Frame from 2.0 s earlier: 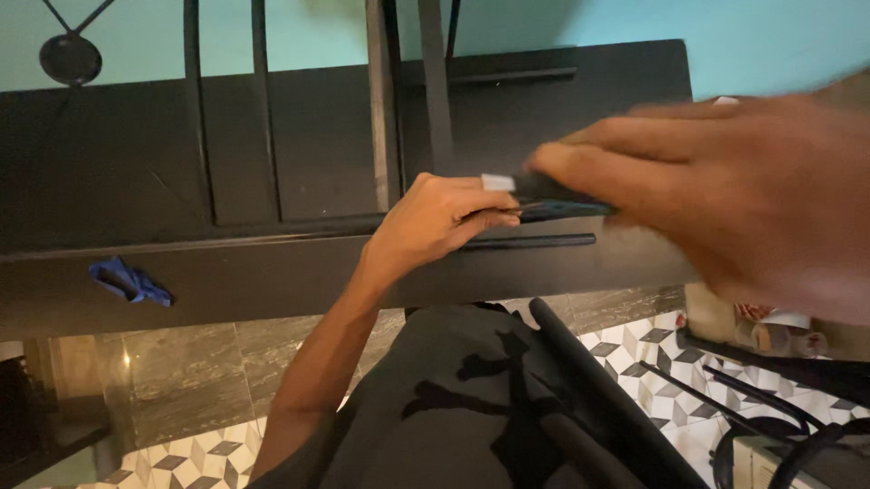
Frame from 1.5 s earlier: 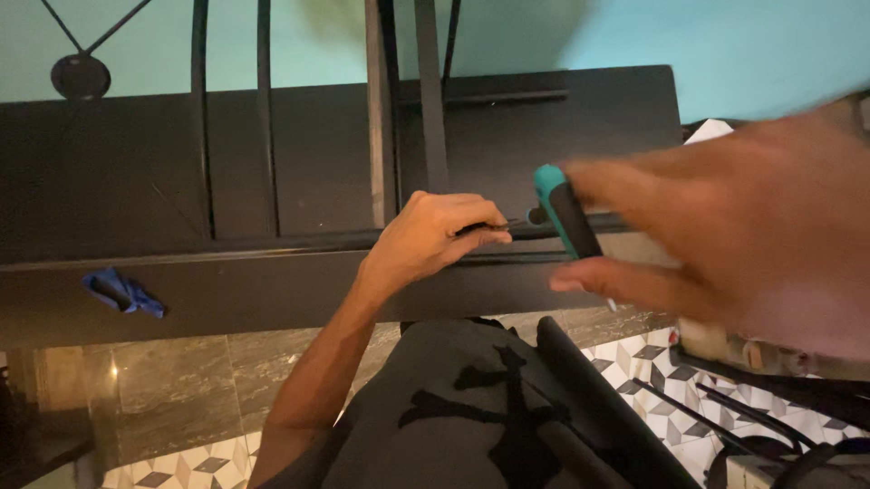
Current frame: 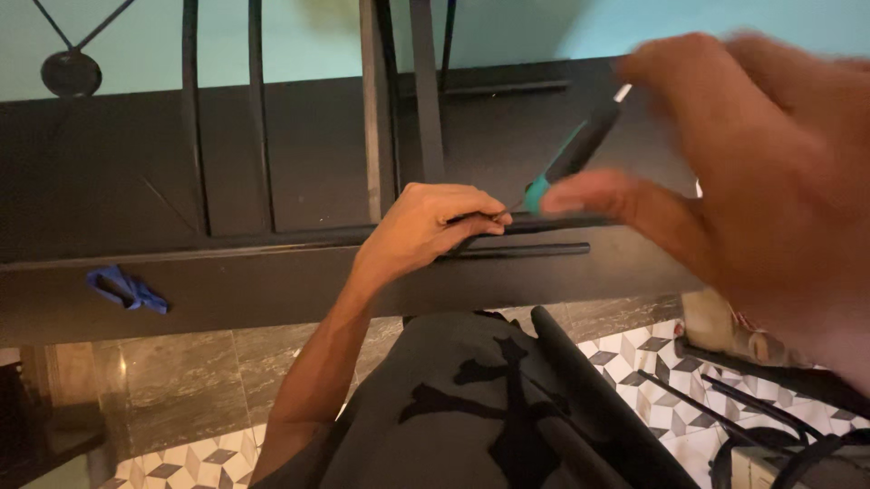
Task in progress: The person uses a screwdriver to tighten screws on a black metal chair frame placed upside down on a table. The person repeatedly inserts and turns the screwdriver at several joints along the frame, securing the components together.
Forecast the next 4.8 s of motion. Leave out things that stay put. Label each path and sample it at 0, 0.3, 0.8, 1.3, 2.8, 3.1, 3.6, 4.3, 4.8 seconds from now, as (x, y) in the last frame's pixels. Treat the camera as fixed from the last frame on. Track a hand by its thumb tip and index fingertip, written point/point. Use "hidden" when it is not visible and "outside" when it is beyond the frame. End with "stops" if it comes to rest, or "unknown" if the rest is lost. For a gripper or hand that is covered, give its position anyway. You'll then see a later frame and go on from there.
teal and black T-handle screwdriver: (568, 158) (533, 163) (567, 180) (566, 158) (574, 194) (508, 223) (523, 197) (526, 194) (546, 190)
left hand: (494, 225)/(504, 210) (493, 225)/(501, 207) (494, 219)/(505, 203) (502, 213)/(518, 195) (517, 224)/(522, 211) (510, 230)/(527, 213) (506, 222)/(525, 212) (492, 241)/(507, 223) (491, 239)/(494, 218)
right hand: (582, 232)/(554, 129) (573, 203)/(541, 151) (617, 202)/(551, 159) (607, 167)/(547, 186) (575, 243)/(639, 158) (567, 252)/(507, 196) (602, 239)/(535, 186) (591, 232)/(524, 231) (567, 238)/(520, 138)

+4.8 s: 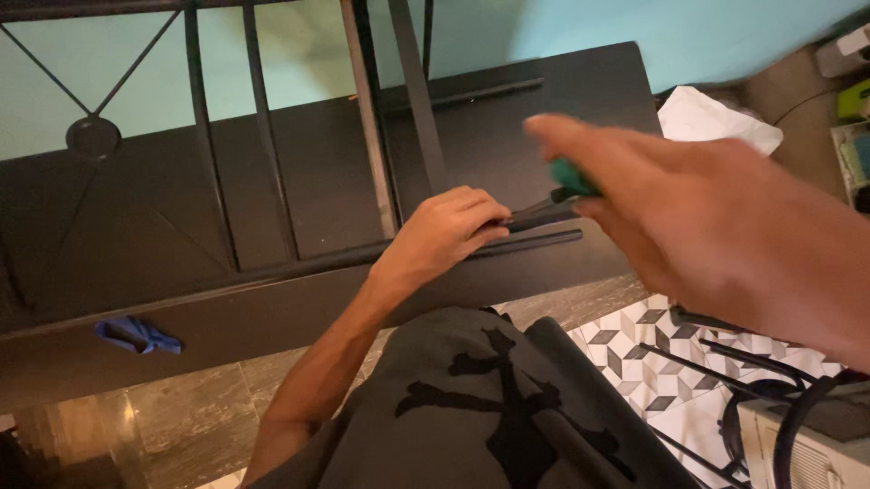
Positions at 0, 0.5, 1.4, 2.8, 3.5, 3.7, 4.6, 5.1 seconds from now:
teal and black T-handle screwdriver: (570, 181) (567, 160) (581, 196) (551, 178) (539, 181) (529, 176) (545, 192) (536, 179)
left hand: (505, 236)/(505, 216) (501, 231)/(507, 210) (508, 227)/(509, 205) (500, 189)/(534, 155) (520, 212)/(538, 197) (525, 209)/(537, 195) (522, 215)/(542, 200) (533, 204)/(515, 182)
right hand: (595, 224)/(539, 135) (582, 244)/(527, 228) (597, 278)/(560, 224) (575, 175)/(534, 191) (563, 204)/(513, 215) (553, 196)/(504, 120) (574, 202)/(514, 208) (529, 219)/(514, 124)

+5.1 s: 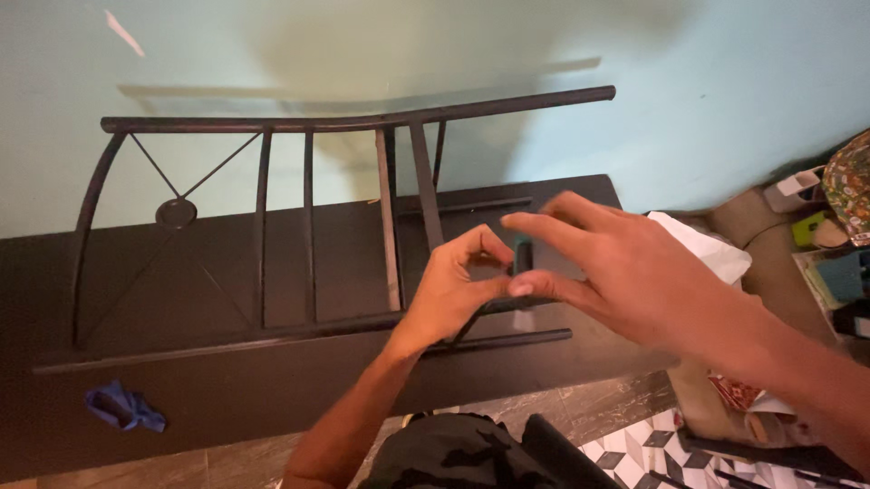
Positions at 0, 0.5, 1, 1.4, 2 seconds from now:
left hand: (522, 283)/(508, 266) (519, 286)/(530, 263) (530, 283)/(513, 263) (525, 287)/(536, 253) (549, 285)/(525, 259)
right hand: (517, 292)/(506, 222) (562, 261)/(501, 260) (518, 290)/(521, 225) (562, 267)/(506, 245) (541, 291)/(527, 238)

